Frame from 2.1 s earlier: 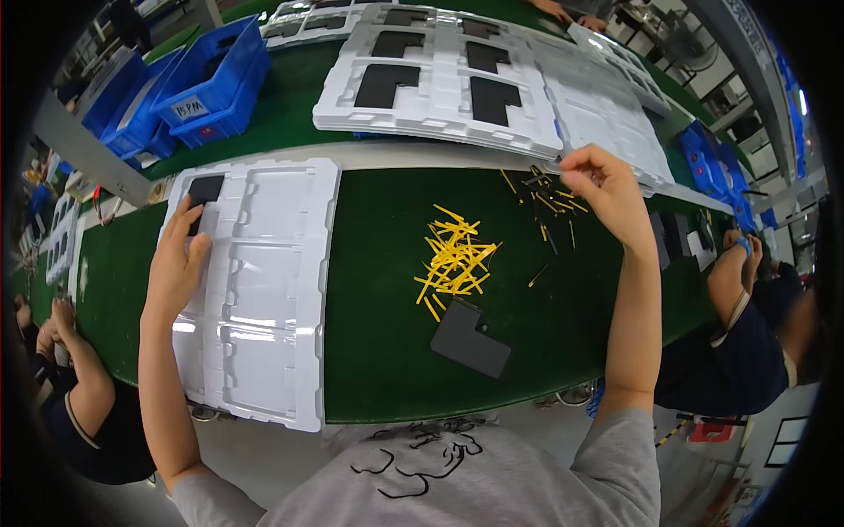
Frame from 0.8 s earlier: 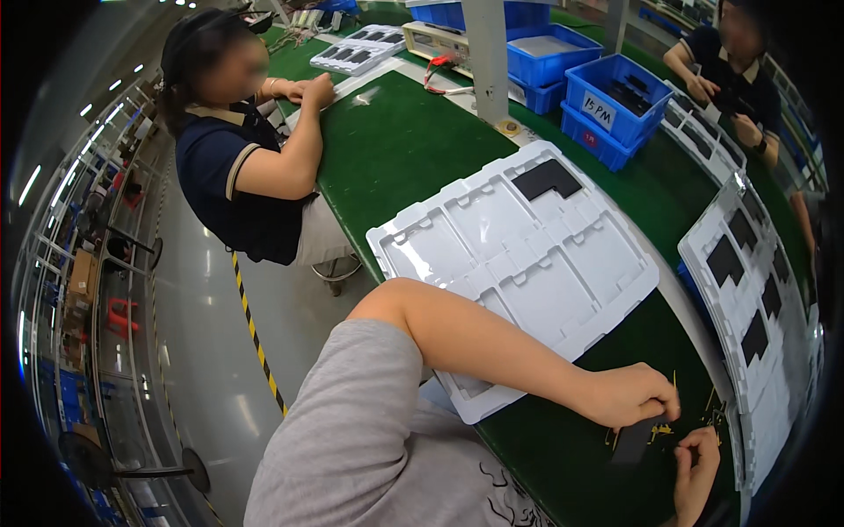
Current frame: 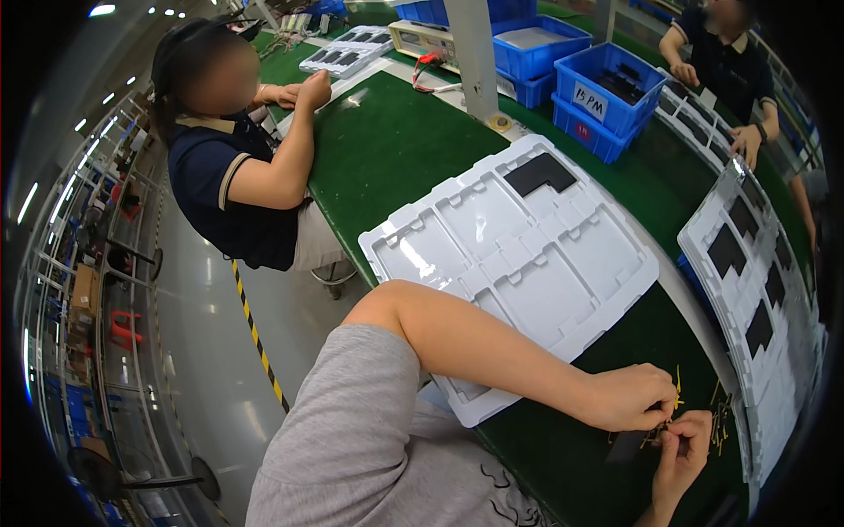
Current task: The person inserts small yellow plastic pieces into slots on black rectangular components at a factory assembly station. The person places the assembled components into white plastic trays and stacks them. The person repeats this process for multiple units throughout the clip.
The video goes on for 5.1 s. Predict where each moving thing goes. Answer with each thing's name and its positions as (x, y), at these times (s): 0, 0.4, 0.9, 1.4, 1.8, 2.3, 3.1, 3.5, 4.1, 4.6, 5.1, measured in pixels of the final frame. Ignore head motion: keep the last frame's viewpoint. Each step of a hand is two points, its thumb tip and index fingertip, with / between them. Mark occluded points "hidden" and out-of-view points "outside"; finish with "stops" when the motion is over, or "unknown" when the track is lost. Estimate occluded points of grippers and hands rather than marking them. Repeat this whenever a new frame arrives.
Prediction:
black L-shaped component: (626, 443) (637, 432) (631, 437) (634, 440) (633, 441) (632, 433) (624, 435) (637, 399) (645, 382) (652, 408) (648, 414)
thin black and yellow strip: (666, 424) (682, 420) (672, 415) (676, 415) (670, 418) (678, 424) (675, 410) (685, 402) hidden hidden hidden
thin black and yellow strip: hidden hidden hidden hidden hidden hidden hidden hidden (662, 449) (673, 440) (683, 431)
left hand: (656, 419)/(653, 416) (665, 409)/(663, 404) (662, 413)/(657, 408) (662, 414)/(655, 412) (663, 411)/(655, 411) (661, 404)/(655, 404) (662, 403)/(655, 403) (665, 374)/(667, 372) (663, 364)/(672, 363) (666, 395)/(677, 392) (663, 397)/(669, 399)
right hand: (669, 428)/(673, 430) (684, 420)/(695, 410) (674, 421)/(676, 419) (675, 419)/(680, 419) (667, 424)/(672, 423) (690, 422)/(695, 421) (676, 422)/(679, 423) (680, 414)/(687, 409) (660, 460)/(670, 456) (696, 439)/(698, 436) (679, 446)/(683, 441)

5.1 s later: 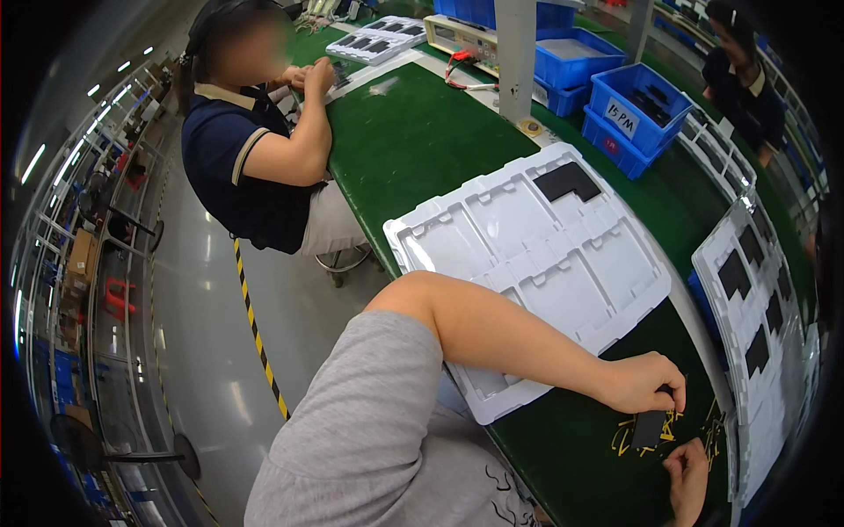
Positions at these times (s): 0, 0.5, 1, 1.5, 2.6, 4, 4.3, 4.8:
black L-shaped component: (649, 424) (647, 428) (633, 439) (630, 435) (664, 407) stops
thin black and yellow strip: (678, 445) (688, 437) (665, 430) (671, 431) (681, 398) stops
left hand: (665, 409)/(670, 411) (665, 411)/(672, 412) (648, 431)/(651, 425) (648, 423)/(649, 419) (655, 403)/(668, 381) (656, 404)/(680, 374) (655, 401)/(683, 369) (657, 397)/(682, 370)
right hand: (672, 459)/(677, 455) (690, 450)/(693, 448) (663, 436)/(669, 432) (678, 432)/(680, 435) (678, 407)/(683, 398) (688, 400)/(673, 408) (682, 400)/(668, 404) (668, 412)/(670, 402)

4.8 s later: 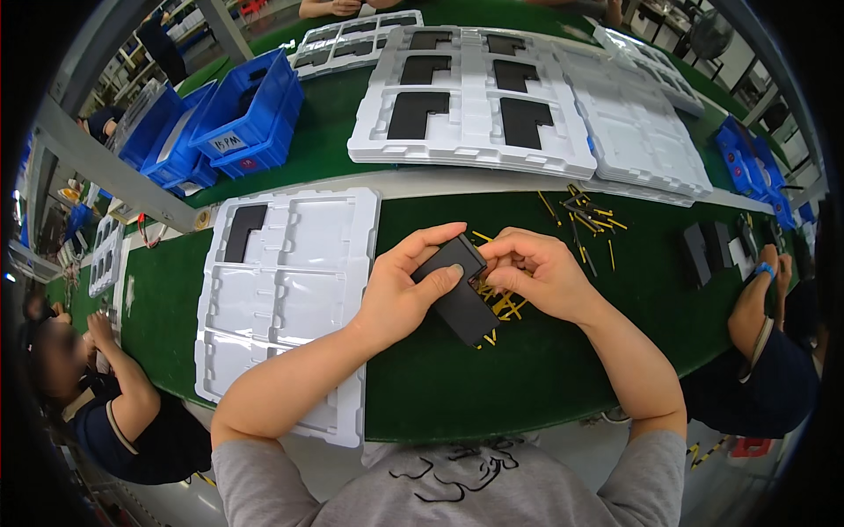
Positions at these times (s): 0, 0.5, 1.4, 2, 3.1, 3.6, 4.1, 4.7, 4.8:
black L-shaped component: (458, 292) (448, 256) (234, 290) hidden (233, 293) stops
stack of black L-shaped components: (696, 254) (696, 254) (696, 254) (696, 254) (696, 254) (689, 250) (674, 271) (500, 371) (493, 379)
pile of yellow strips: (497, 292) (497, 292) (497, 292) (497, 292) (497, 292) (497, 292) (513, 288) (508, 269) (484, 257)
thin black and yellow strip: hidden (580, 223) (559, 252) (539, 209) hidden hidden hidden hidden hidden
left hand: (459, 276)/(460, 228) (431, 244)/(432, 182) (225, 267)/(221, 262) (258, 262)/(255, 249) (451, 272)/(447, 275) (440, 267)/(460, 265) (525, 314)/(547, 247) (484, 256)/(482, 234) (465, 305)/(449, 294)
right hand: (488, 270)/(480, 262) (582, 234)/(583, 226) (565, 251)/(574, 244) (550, 226)/(541, 209) (615, 209)/(612, 187) (700, 234)/(696, 235) (688, 251)/(683, 256) (517, 348)/(518, 346) (513, 345)/(513, 344)

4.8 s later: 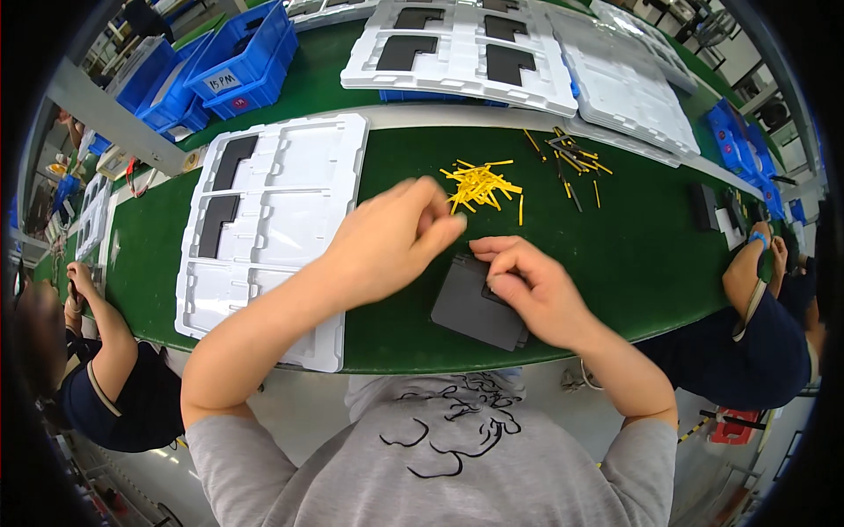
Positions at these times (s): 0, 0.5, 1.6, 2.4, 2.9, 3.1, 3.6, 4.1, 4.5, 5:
black L-shaped component: hidden (457, 268) (464, 218) (446, 207) (436, 217) (344, 170) (208, 298) (216, 283) (212, 291) (212, 291)
thin black and yellow strip: hidden (468, 163) (460, 180) (453, 165) (447, 176) hidden hidden hidden hidden hidden
thin black and yellow strip: hidden hidden hidden hidden hidden hidden hidden (565, 194) (532, 213) (499, 221)
left hand: (448, 225)/(433, 217) (451, 254)/(438, 248) (456, 206)/(447, 197) (431, 183)/(434, 152) (413, 185)/(418, 158) (314, 164)/(323, 113) (196, 278)/(193, 270) (200, 281)/(188, 258) (418, 242)/(430, 216) (485, 225)/(483, 222)
right hand: (498, 270)/(498, 269) (478, 166)/(473, 164) (468, 186)/(465, 178) (476, 164)/(453, 172) (470, 188)/(460, 179) (566, 187)/(570, 177) (588, 186)/(587, 183) (581, 196)/(578, 194) (544, 217)/(547, 214) (509, 227)/(514, 219)

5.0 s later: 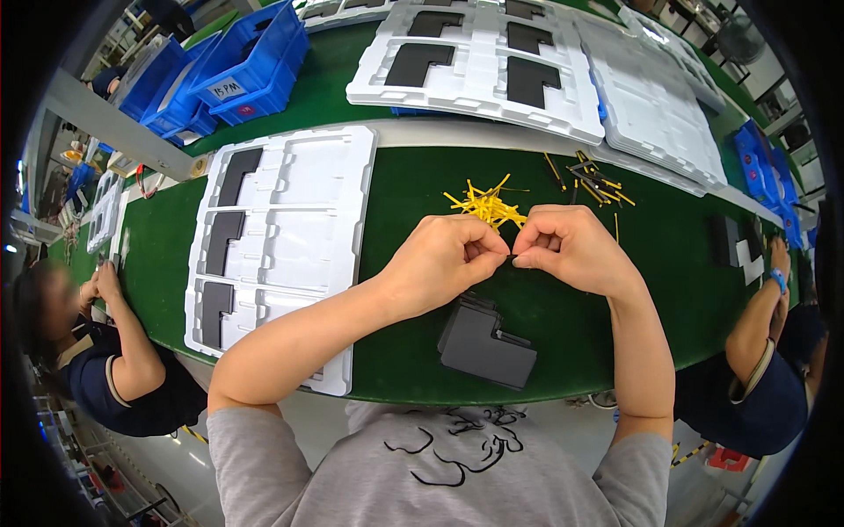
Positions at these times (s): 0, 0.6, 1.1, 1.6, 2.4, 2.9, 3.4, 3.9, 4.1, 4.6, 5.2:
black L-shaped component: (485, 345) (485, 345) (485, 345) (492, 331) (487, 245) (489, 247) (468, 244) (293, 170) (311, 166) stops
thin black and yellow strip: (510, 256) (531, 216) (519, 216) (519, 210) (495, 204) (496, 202) (489, 196) hidden hidden hidden hidden
thin black and yellow strip: hidden hidden hidden hidden hidden hidden hidden (500, 263) (503, 234) (493, 232) (483, 236)
left hand: (495, 259)/(494, 255) (476, 278)/(469, 256) (450, 354)/(468, 295) (458, 326)/(472, 285) (478, 224)/(472, 215) (477, 222)/(474, 210) (466, 202)/(475, 174) (311, 131)/(304, 130) (324, 133)/(310, 136) (380, 145)/(371, 144) (464, 236)/(461, 237)
right hand: (520, 261)/(526, 254) (539, 219)/(529, 208) (527, 224)/(517, 215) (524, 219)/(514, 205) (503, 212)/(499, 207) (503, 205)/(503, 213) (501, 213)/(494, 200) (513, 260)/(522, 256) (516, 245)/(519, 240) (511, 231)/(500, 228) (500, 250)/(491, 233)

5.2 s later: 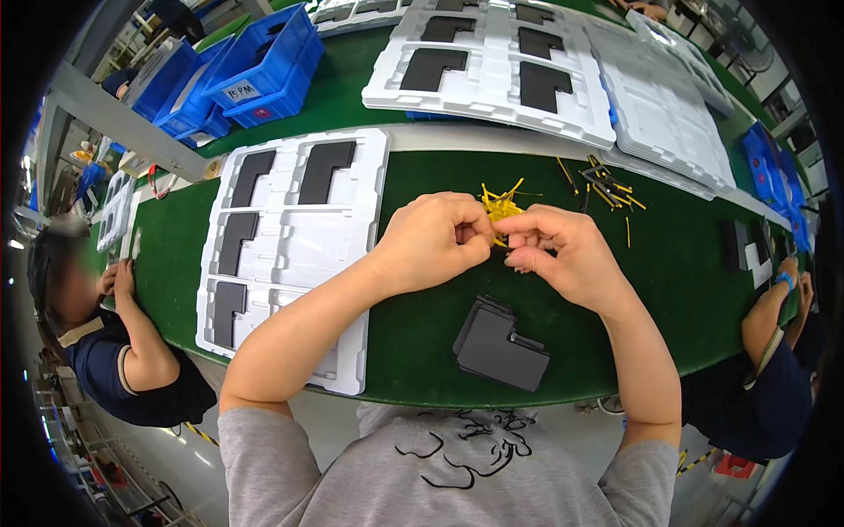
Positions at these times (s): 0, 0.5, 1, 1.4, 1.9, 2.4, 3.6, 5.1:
black L-shaped component: (500, 347) (505, 353) (506, 243) (505, 249) (507, 249) (508, 251) (462, 227) (311, 251)
thin black and yellow strip: (498, 240) (545, 193) (535, 198) (516, 208) (514, 208) (515, 207) hidden hidden
thin black and yellow strip: hidden hidden hidden hidden hidden hidden (534, 225) (504, 258)
left hand: (479, 239)/(477, 241) (462, 367)/(505, 296) (499, 242)/(498, 230) (499, 241)/(491, 229) (501, 240)/(493, 227) (505, 238)/(497, 223) (452, 192)/(467, 151) (484, 260)/(484, 254)
right hand: (515, 254)/(507, 237) (552, 203)/(541, 183) (540, 210)/(533, 194) (525, 217)/(521, 209) (522, 219)/(517, 208) (519, 216)/(519, 212) (553, 230)/(557, 222) (517, 260)/(520, 251)

